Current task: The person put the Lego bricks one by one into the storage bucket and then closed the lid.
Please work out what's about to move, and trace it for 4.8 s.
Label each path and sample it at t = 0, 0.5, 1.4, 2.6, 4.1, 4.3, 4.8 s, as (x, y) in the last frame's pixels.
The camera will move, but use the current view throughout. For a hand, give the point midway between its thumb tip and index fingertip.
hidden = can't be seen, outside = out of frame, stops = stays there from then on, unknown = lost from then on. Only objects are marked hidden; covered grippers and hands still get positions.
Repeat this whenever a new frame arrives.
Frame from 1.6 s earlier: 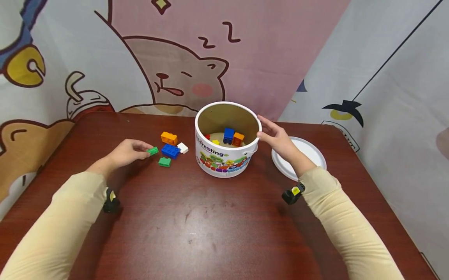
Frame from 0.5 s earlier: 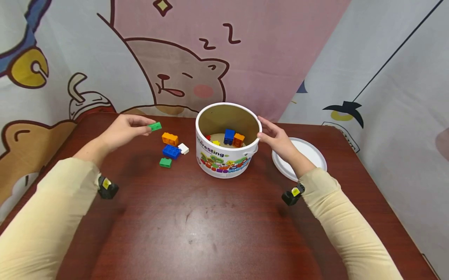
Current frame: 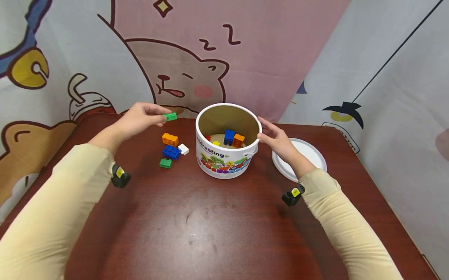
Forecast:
green Lego brick: (170, 117) (191, 113) hidden hidden hidden hidden hidden
green Lego brick: (166, 163) (166, 163) (166, 163) (166, 163) (162, 140) (167, 133) (188, 119)
left hand: (174, 116) (194, 111) (217, 115) (168, 158) (168, 140) (173, 133) (194, 119)

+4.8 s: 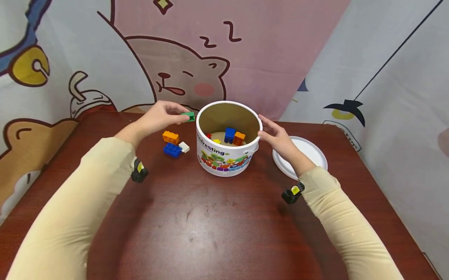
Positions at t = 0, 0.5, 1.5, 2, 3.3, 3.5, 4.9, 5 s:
green Lego brick: (189, 117) (212, 112) hidden hidden hidden hidden hidden hidden
blue Lego brick: (173, 150) (173, 150) (173, 150) (173, 150) (171, 153) (171, 154) (170, 122) (172, 121)
left hand: (194, 117) (217, 112) (227, 111) (192, 115) (176, 151) (174, 153) (174, 120) (177, 119)

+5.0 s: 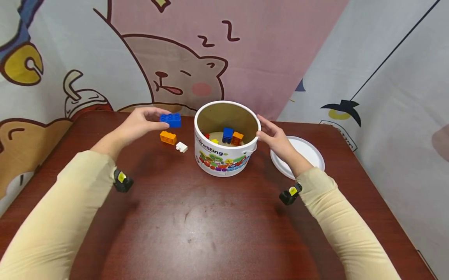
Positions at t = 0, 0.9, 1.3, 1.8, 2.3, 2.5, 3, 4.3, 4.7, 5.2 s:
blue Lego brick: (170, 121) (198, 112) (212, 114) (213, 136) hidden hidden hidden hidden hidden hidden
white Lego brick: (182, 147) (182, 147) (182, 147) (182, 147) (182, 147) (182, 147) (182, 147) (182, 149) (177, 142) (173, 131)
left hand: (175, 118) (202, 110) (216, 111) (225, 110) (191, 115) (184, 127) (183, 138) (186, 150) (181, 143) (176, 132)

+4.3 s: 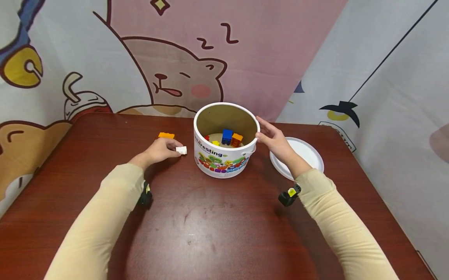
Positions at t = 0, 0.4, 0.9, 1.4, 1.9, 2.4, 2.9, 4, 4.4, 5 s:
white Lego brick: (181, 150) (176, 143) (172, 133) (170, 121) (177, 113) (194, 113) (214, 117) hidden hidden hidden
left hand: (185, 152) (181, 145) (175, 134) (175, 121) (182, 113) (199, 113) (218, 117) (187, 113) (166, 127) (172, 140)

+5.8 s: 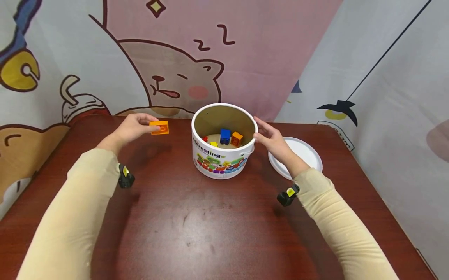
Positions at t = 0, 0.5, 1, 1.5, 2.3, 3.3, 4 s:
orange Lego brick: (159, 128) (161, 120) (171, 113) (186, 111) (223, 142) stops
left hand: (163, 125) (166, 117) (176, 109) (192, 106) (218, 110) (246, 106) (303, 136)
right hand: (259, 126) (259, 126) (259, 126) (259, 126) (259, 126) (288, 122) (321, 137)

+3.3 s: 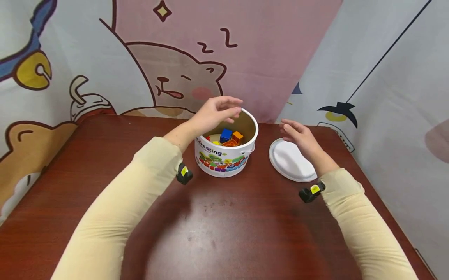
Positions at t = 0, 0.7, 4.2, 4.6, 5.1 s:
white round bucket lid: (295, 159) (295, 159) (312, 124) (289, 117) (263, 108)
left hand: (247, 107) (302, 136) (280, 110) (258, 100) (235, 95)
right hand: (288, 123) (320, 138) unknown

